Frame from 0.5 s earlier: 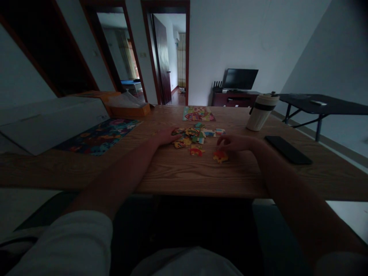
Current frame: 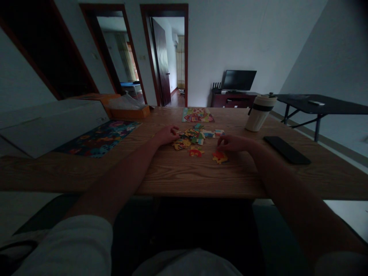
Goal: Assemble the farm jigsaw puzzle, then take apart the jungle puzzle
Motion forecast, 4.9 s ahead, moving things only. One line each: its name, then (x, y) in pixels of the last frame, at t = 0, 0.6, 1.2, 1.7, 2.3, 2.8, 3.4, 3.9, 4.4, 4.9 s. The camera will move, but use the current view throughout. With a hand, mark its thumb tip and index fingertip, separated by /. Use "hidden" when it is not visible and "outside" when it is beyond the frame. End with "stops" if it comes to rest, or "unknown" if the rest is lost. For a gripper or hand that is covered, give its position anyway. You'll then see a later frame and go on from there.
yellow patterned puzzle piece: hidden hidden (213, 139) (215, 140) (213, 143) (214, 147) stops
yellow puzzle piece: (173, 133) (158, 137) stops
left hand: (179, 137)/(178, 130) (198, 142)/(198, 143) (203, 151)/(201, 152) (203, 151)/(203, 153) (207, 159)/(208, 156) (212, 165)/(217, 157) (212, 164)/(216, 154) (195, 158)/(198, 150) (197, 155)/(201, 148) (200, 156)/(203, 147)
right hand: (218, 151)/(218, 148) (208, 136)/(205, 139) (216, 139)/(211, 136) (219, 141)/(216, 141) (217, 144)/(215, 145) (216, 146)/(214, 147) (218, 151)/(214, 146) (218, 151)/(217, 146) (218, 152)/(218, 148) (218, 154)/(217, 150)

